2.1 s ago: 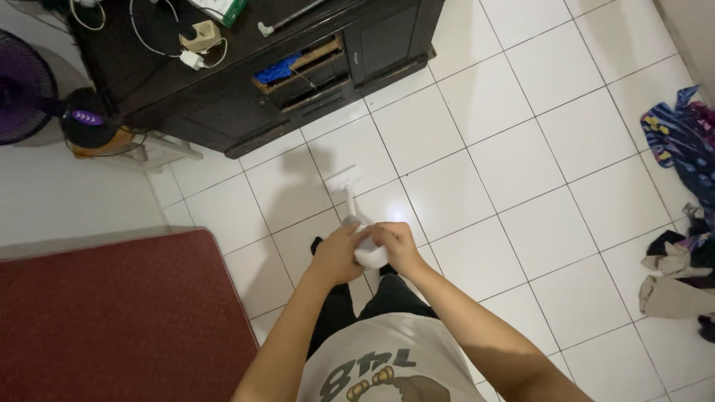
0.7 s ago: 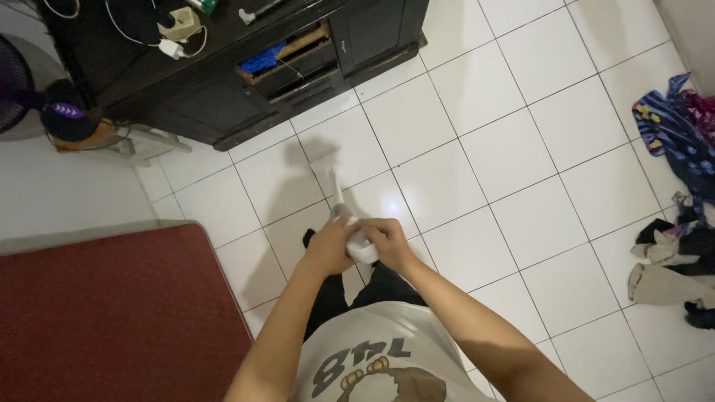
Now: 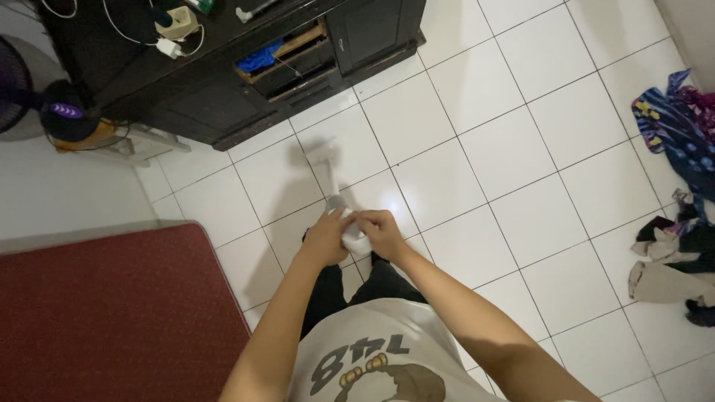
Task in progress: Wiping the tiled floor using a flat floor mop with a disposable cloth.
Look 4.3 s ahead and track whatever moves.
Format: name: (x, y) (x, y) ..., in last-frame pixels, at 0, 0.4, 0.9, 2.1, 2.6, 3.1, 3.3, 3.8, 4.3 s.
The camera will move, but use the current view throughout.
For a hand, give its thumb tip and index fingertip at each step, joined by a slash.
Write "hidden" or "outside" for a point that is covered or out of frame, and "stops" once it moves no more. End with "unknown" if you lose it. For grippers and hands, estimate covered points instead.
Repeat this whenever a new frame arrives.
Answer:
white stick mop with flat head: (335, 199) (341, 205) (334, 198) (337, 201) (339, 199) (344, 203) (345, 197) (366, 183) (396, 153)
left hand: (344, 248)/(356, 214) (350, 255)/(357, 220) (346, 250)/(355, 214) (350, 253)/(359, 216) (354, 248)/(361, 212) (359, 252)/(367, 216) (352, 248)/(360, 213) (373, 235)/(382, 200) (417, 213)/(425, 172)
right hand: (359, 222)/(352, 226) (358, 221)/(351, 227) (356, 222)/(354, 229) (360, 224)/(361, 230) (361, 217)/(358, 225) (371, 225)/(362, 225) (360, 220)/(353, 222) (382, 210)/(378, 212) (434, 180)/(427, 187)

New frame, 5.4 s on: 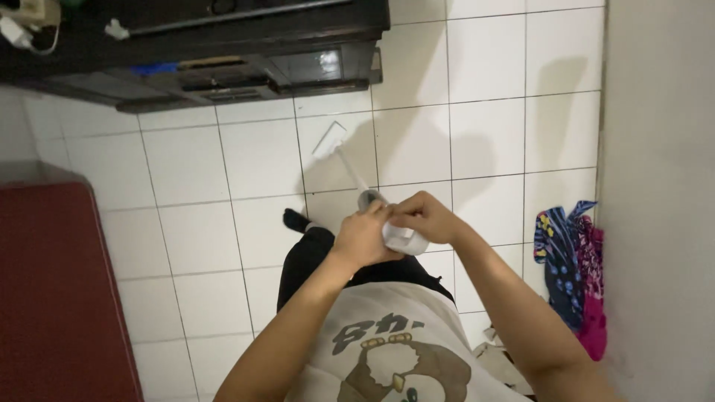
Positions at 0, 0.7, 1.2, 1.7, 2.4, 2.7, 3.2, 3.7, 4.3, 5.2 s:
white stick mop with flat head: (366, 194) (380, 194) (370, 194) (364, 180) (358, 171) (355, 173) (354, 165) (354, 162) (356, 166) (357, 173)
left hand: (400, 255)/(393, 209) (417, 244)/(409, 198) (396, 231)/(388, 200) (388, 226)/(384, 187) (373, 219)/(376, 183) (368, 218)/(372, 184) (367, 211)/(374, 180) (367, 210)/(373, 180) (370, 209)/(375, 181) (374, 213)/(378, 182)
right hand: (394, 220)/(395, 226) (419, 206)/(429, 218) (414, 195)/(425, 220) (392, 241)/(392, 217) (375, 225)/(376, 207) (371, 229)/(373, 211) (371, 221)/(374, 204) (369, 221)/(373, 204) (372, 220)/(375, 204) (377, 223)/(378, 206)

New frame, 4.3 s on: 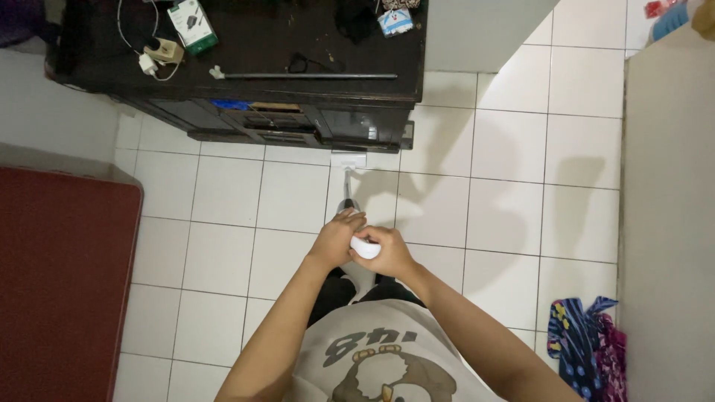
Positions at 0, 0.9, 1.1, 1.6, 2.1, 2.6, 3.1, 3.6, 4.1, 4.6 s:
white stick mop with flat head: (349, 203) (348, 210) (348, 209) (351, 205) (351, 212) (340, 225) (315, 262) (303, 242) (308, 247) (325, 249)
left hand: (356, 246)/(364, 221) (358, 250)/(367, 223) (360, 250)/(367, 223) (362, 247)/(371, 220) (360, 257)/(370, 226) (359, 266)/(365, 237) (344, 302)/(346, 282) (322, 289)/(330, 264) (332, 304)/(339, 267) (359, 297)/(348, 269)
right hand: (352, 253)/(358, 240) (355, 256)/(360, 241) (356, 256)/(362, 244) (360, 256)/(365, 240) (361, 259)/(366, 241) (356, 275)/(362, 260) (327, 315)/(335, 296) (308, 304)/(313, 277) (316, 315)/(322, 290) (347, 304)/(344, 283)

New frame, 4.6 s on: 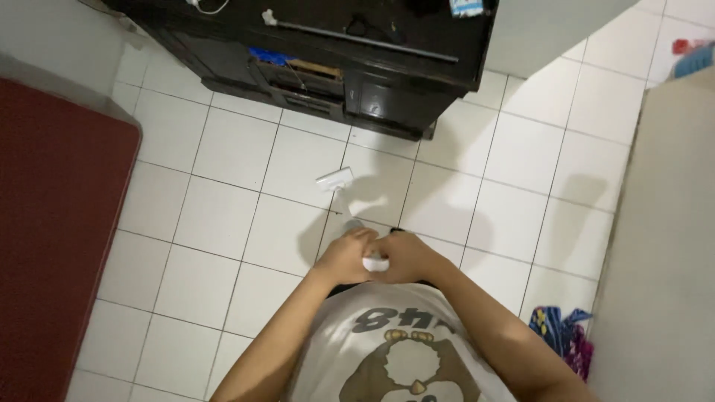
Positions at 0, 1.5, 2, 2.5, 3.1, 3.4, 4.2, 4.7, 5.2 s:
white stick mop with flat head: (352, 223) (317, 220) (311, 236) (295, 241) (277, 200) (281, 176) (257, 164) (283, 183) (295, 222)
left hand: (379, 275)/(370, 247) (361, 253)/(352, 230) (365, 264)/(350, 248) (348, 265)/(335, 246) (334, 222)/(327, 205) (334, 203)/(318, 178) (316, 181)/(292, 160) (345, 189)/(319, 172) (353, 224)/(332, 202)
right hand: (373, 280)/(369, 259) (362, 260)/(354, 246) (363, 275)/(353, 257) (343, 276)/(332, 259) (326, 224)/(316, 208) (331, 201)/(322, 190) (309, 177)/(294, 173) (337, 188)/(321, 187) (348, 225)/(332, 220)

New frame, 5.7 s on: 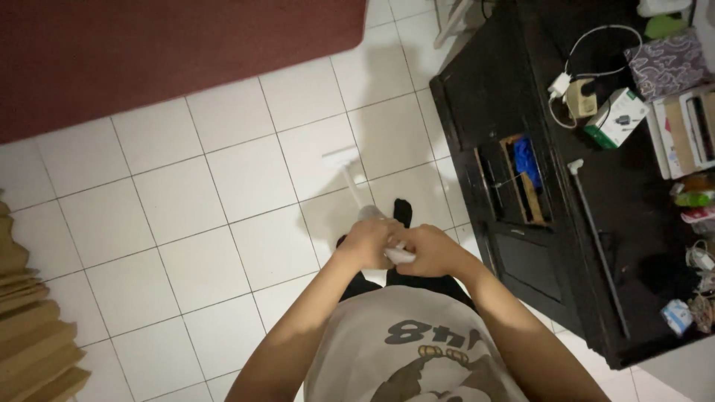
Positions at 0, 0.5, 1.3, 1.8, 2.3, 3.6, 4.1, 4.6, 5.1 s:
white stick mop with flat head: (366, 211) (347, 188) (339, 202) (338, 182) (339, 189) (336, 205) (351, 238) (367, 255) (353, 241)
left hand: (389, 263)/(398, 240) (358, 241)/(370, 208) (357, 249)/(370, 218) (356, 233)/(368, 201) (355, 244)/(364, 207) (355, 259)/(363, 219) (374, 284)/(382, 244) (389, 295)/(392, 264) (377, 278)/(381, 242)
right hand: (398, 269)/(389, 243) (360, 249)/(356, 227) (366, 251)/(355, 231) (363, 243)/(354, 221) (363, 253)/(355, 234) (362, 269)/(354, 248) (379, 292)/(369, 271) (400, 305)/(387, 285) (385, 287)/(374, 272)

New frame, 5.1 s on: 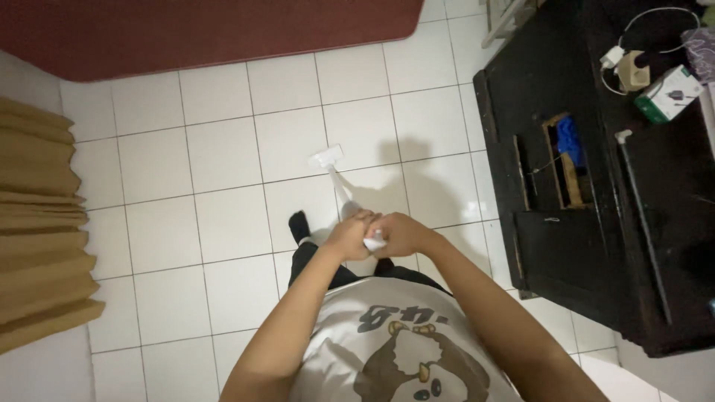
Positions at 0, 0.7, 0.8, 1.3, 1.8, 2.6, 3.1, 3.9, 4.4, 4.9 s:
white stick mop with flat head: (350, 207) (278, 150) (273, 153) (283, 158) (285, 163) (252, 162) (253, 156) (245, 134) (242, 126) (241, 76)
left hand: (370, 250)/(378, 214) (292, 205)/(312, 172) (282, 207)/(300, 189) (289, 216)/(312, 185) (297, 217)/(312, 186) (271, 214)/(283, 185) (271, 211)/(285, 177) (259, 191)/(266, 151) (256, 180)/(264, 145) (239, 136)/(267, 106)
right hand: (375, 253)/(367, 238) (283, 196)/(284, 179) (278, 195)/(278, 177) (287, 207)/(288, 188) (293, 218)/(295, 199) (267, 205)/(270, 190) (261, 210)/(263, 193) (245, 182)/(251, 167) (247, 179)/(239, 161) (216, 123)/(218, 107)

